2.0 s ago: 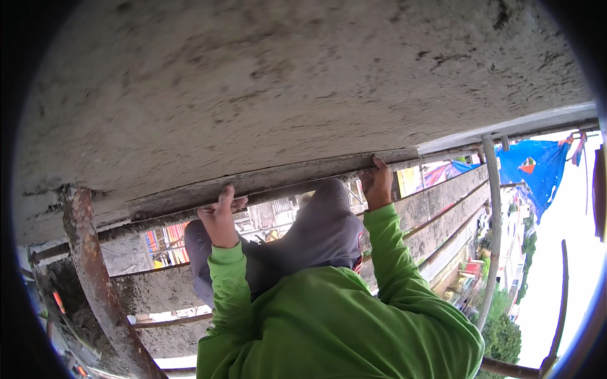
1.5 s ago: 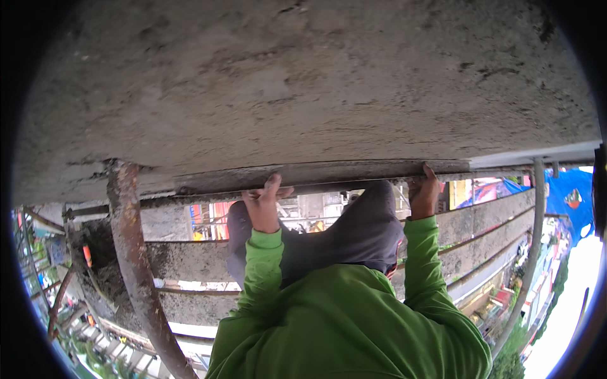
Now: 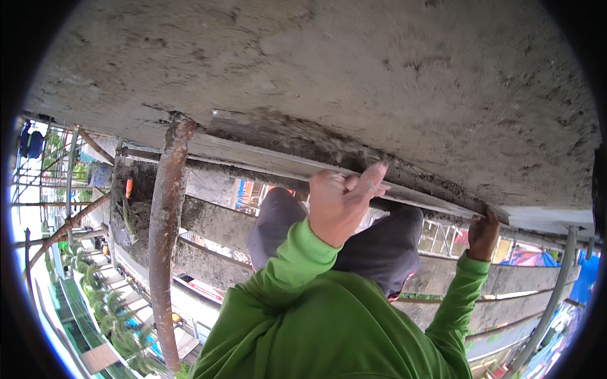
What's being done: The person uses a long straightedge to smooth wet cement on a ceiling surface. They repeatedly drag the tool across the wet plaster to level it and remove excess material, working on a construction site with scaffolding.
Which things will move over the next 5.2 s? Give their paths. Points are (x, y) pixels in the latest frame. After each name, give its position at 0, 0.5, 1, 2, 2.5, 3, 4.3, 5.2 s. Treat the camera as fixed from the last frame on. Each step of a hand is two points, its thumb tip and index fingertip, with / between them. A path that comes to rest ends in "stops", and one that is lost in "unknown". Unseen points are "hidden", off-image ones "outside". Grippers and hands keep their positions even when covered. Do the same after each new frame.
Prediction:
long metal straightedge: (365, 166) (365, 200) (319, 180) (369, 213) (270, 231) (144, 218) (288, 212) (320, 214)
left hand: (378, 174)/(375, 186) (314, 190)/(312, 193) (263, 161)/(263, 162) (320, 202)/(320, 201) (198, 222)/(202, 219) (131, 229)/(134, 220) (275, 250)/(262, 227) (286, 230)/(240, 188)
right hand: (487, 212)/(485, 209) (434, 225)/(437, 219) (371, 197)/(378, 192) (468, 231)/(460, 220) (439, 226)/(401, 217) (233, 238)/(222, 225) (370, 233)/(367, 215) (421, 262)/(420, 256)

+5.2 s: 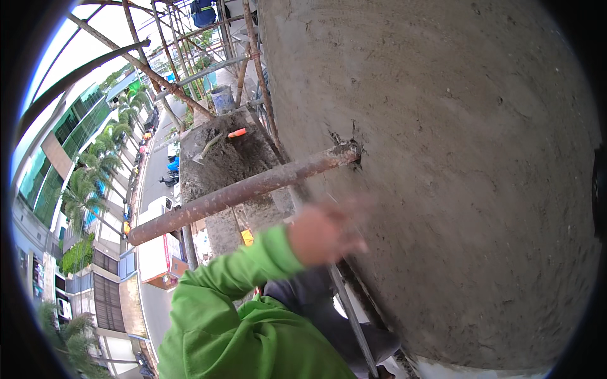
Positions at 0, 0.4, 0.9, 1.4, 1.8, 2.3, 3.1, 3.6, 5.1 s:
long metal straightedge: (340, 284) (335, 273) (362, 274) (419, 228) (445, 215) (396, 165) (321, 120) (305, 125) (278, 107)
left hand: (363, 248)/(370, 207) (276, 191)/(263, 172) (276, 186)/(264, 170) (274, 186)/(261, 171) (274, 187)/(264, 156) (276, 190)/(266, 170) (261, 199)/(267, 187) stops
right hand: (373, 373)/(376, 368) (377, 368)/(380, 367) (398, 361)/(404, 357) (416, 348)/(417, 347) (428, 320)/(423, 326) (398, 253)/(394, 261) (318, 138)/(319, 147) (316, 144)/(321, 150) (310, 144)/(316, 151)

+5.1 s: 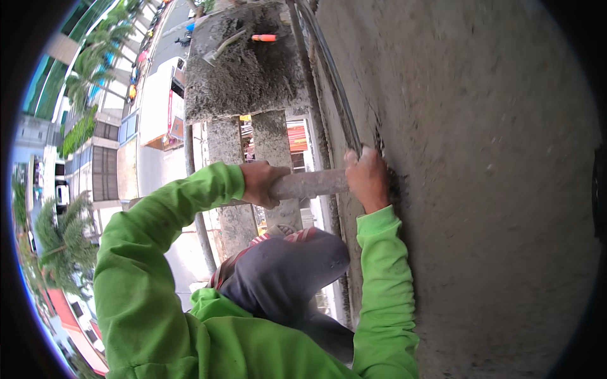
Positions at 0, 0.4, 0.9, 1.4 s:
long metal straightedge: (330, 71) (330, 62) (330, 78) (298, 100)
left hand: (274, 202)/(287, 180) (280, 204)/(287, 185) (227, 282)/(222, 257) (178, 243)/(190, 232)
right hand: (352, 151)/(357, 156) (355, 160)/(361, 162) (354, 166)/(363, 171) (308, 224)/(305, 238)

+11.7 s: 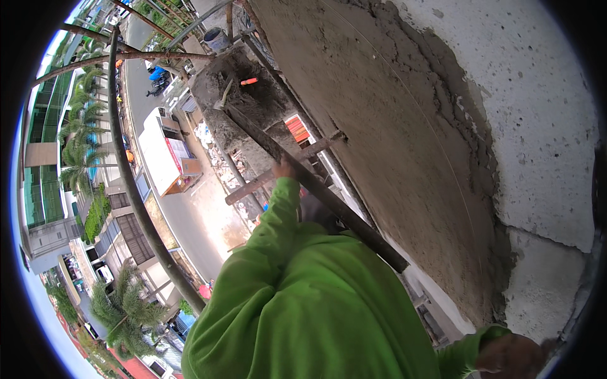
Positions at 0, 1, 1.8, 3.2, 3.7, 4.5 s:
long metal straightedge: (308, 180) (223, 62) (286, 105) (272, 87) (241, 59) (226, 39)
left hand: (286, 152)/(287, 152) (239, 165)/(237, 165) (278, 227)/(279, 226) (120, 117)/(104, 120) (123, 93)/(114, 99) (123, 87)/(115, 92)
right hand: (486, 361)/(512, 338) (281, 108)/(279, 90) (344, 175)/(342, 159) (316, 140)/(317, 131) (259, 75)/(269, 70) (250, 38)/(257, 32)

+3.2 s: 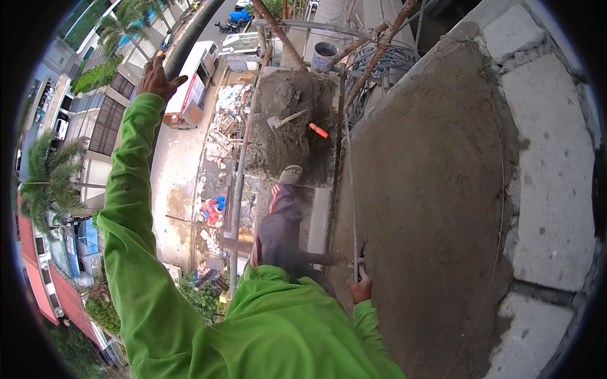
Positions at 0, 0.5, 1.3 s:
long metal straightedge: (352, 194) (344, 127) (353, 95)
left hand: (185, 75)/(163, 56) (210, 35)/(195, 28) (217, 30)/(204, 23)
right hand: (352, 280)/(357, 269) (359, 186)/(366, 182) (389, 146)/(393, 138)

